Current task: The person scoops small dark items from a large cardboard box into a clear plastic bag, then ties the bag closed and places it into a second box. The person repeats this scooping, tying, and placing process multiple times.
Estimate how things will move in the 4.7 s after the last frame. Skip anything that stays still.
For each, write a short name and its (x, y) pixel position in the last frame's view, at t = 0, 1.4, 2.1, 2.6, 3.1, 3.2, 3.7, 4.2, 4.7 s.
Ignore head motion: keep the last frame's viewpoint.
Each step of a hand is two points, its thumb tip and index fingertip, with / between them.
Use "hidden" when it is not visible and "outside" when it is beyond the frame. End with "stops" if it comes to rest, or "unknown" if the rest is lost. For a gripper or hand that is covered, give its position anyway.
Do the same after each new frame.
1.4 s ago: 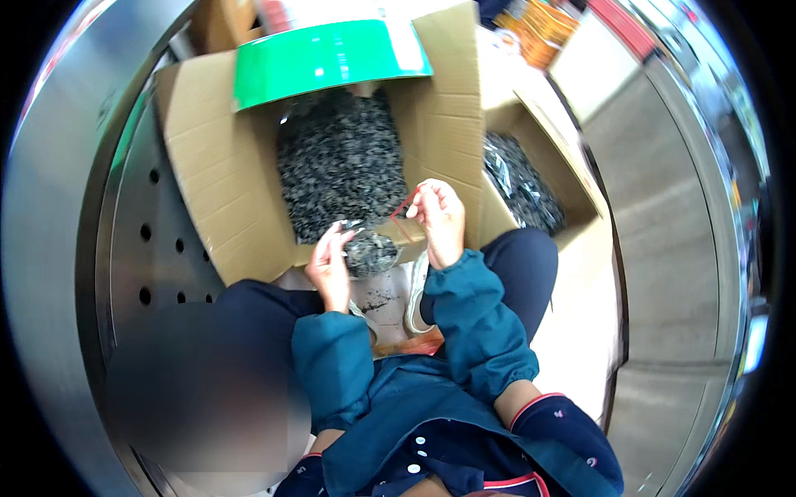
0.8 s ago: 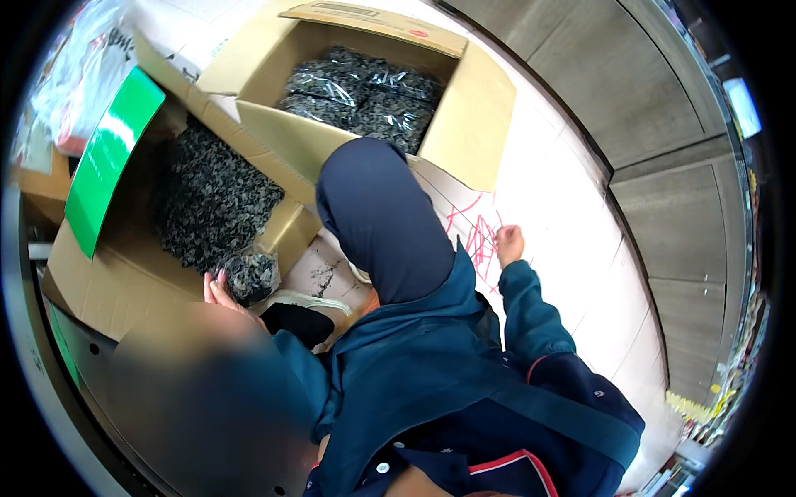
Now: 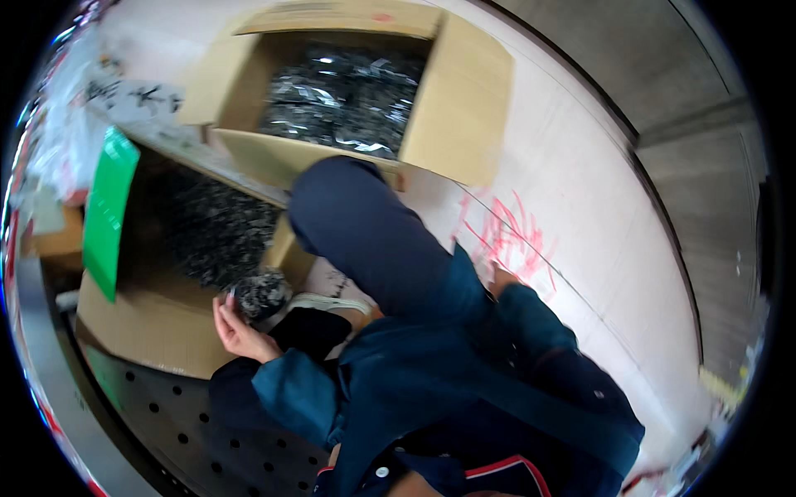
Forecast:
clear plastic bag filled with dark pieces: (261, 296) (226, 310) (325, 326) (279, 305) (285, 305) (286, 303) (292, 310) (321, 336) (329, 368)
left hand: (222, 306)/(217, 295) (202, 342)/(192, 329) (351, 345)/(299, 292) (311, 313)/(265, 297) (297, 318)/(262, 302) (282, 323)/(265, 307) (278, 335)/(277, 327) (311, 363)/(309, 359) (337, 398)/(331, 399)
right hand: (489, 283)/(496, 261) (245, 269)/(244, 270) (268, 329)/(274, 331) (282, 279)/(266, 271) (279, 263)/(273, 264) (280, 261)/(274, 262) (299, 265)/(294, 268) (340, 294)/(339, 297) (357, 330)/(355, 330)

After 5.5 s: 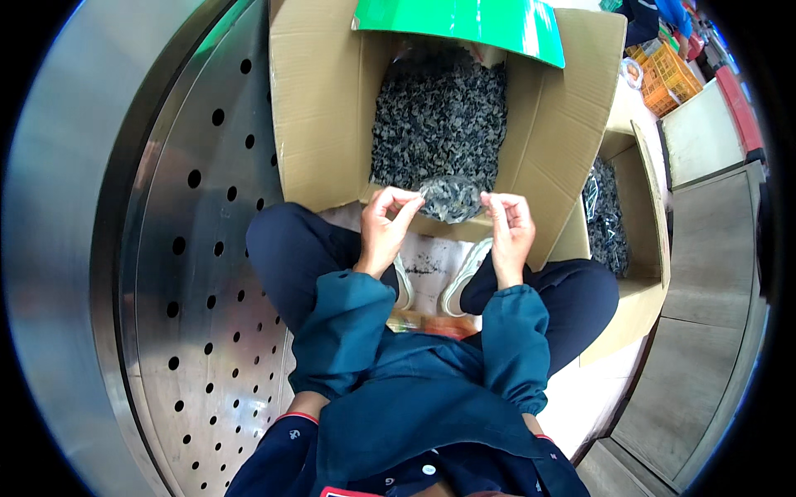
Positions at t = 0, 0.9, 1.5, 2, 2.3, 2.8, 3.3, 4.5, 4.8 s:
clear plastic bag filled with dark pieces: (450, 199) (437, 209) (441, 212) (437, 208) (439, 209) (428, 190) (469, 254) (606, 182) (597, 174)
left hand: (414, 203)/(412, 200) (404, 207)/(398, 213) (406, 199)/(396, 204) (438, 214)/(425, 212) (436, 221)/(435, 220) (407, 200)/(404, 193) (446, 258)/(456, 212) (484, 274)/(489, 271) (473, 264)/(477, 259)
right hand: (494, 200)/(493, 200) (473, 218)/(475, 224) (466, 224)/(469, 228) (471, 225)/(488, 213) (444, 221)/(478, 207) (424, 228)/(463, 200) (486, 273)/(520, 215) (621, 192)/(623, 193) (601, 185)/(625, 188)

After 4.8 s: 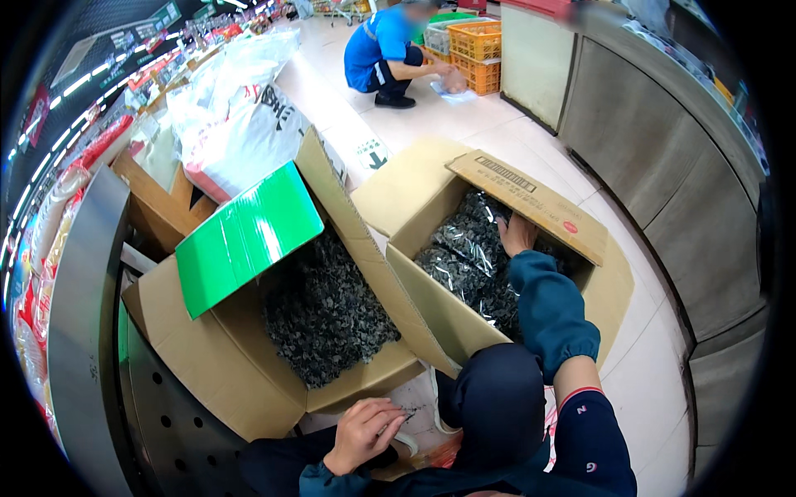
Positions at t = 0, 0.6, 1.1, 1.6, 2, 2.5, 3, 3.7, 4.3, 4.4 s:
empty clear plastic bag with red strip: hidden hidden hidden hidden hidden hidden (326, 258) (316, 344) (329, 379) (337, 356)
left hand: (401, 419)/(400, 414) (410, 416)/(409, 411) (393, 424)/(383, 414) (338, 386)/(328, 371) (351, 378)/(347, 366) (350, 380)/(347, 366) (336, 359)/(323, 355) (283, 325)/(301, 321) (315, 362)/(329, 354) (292, 341)/(304, 324)
right hand: (494, 222)/(515, 199) (476, 223)/(491, 198) (485, 232)/(486, 226) (345, 298)/(342, 288) (304, 273)/(309, 244) (300, 268)/(313, 249) (329, 271)/(326, 263) (329, 380)/(322, 380) (347, 389)/(347, 376) (348, 371)/(348, 370)

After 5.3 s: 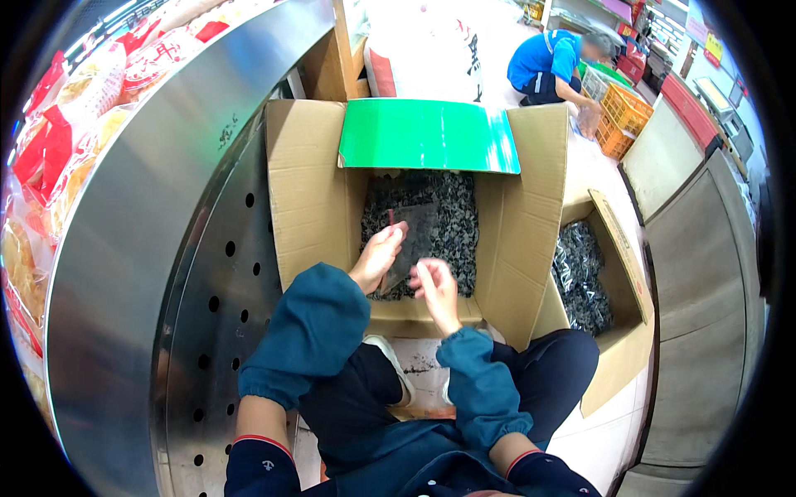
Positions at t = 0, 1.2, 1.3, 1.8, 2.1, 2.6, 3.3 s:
empty clear plastic bag with red strip: (409, 242) (409, 247) (409, 247) (424, 245) (425, 262) (372, 257) (362, 253)
left hand: (399, 229)/(404, 225) (394, 222)/(400, 220) (392, 222)/(398, 219) (415, 253)/(419, 230) (415, 264)/(419, 256) (354, 265)/(356, 262) (347, 255)/(353, 249)
right hand: (418, 267)/(417, 266) (411, 289)/(409, 273) (412, 292)/(409, 272) (412, 258)/(416, 250) (420, 262)/(422, 255) (402, 232)/(406, 212) (428, 260)/(428, 239)

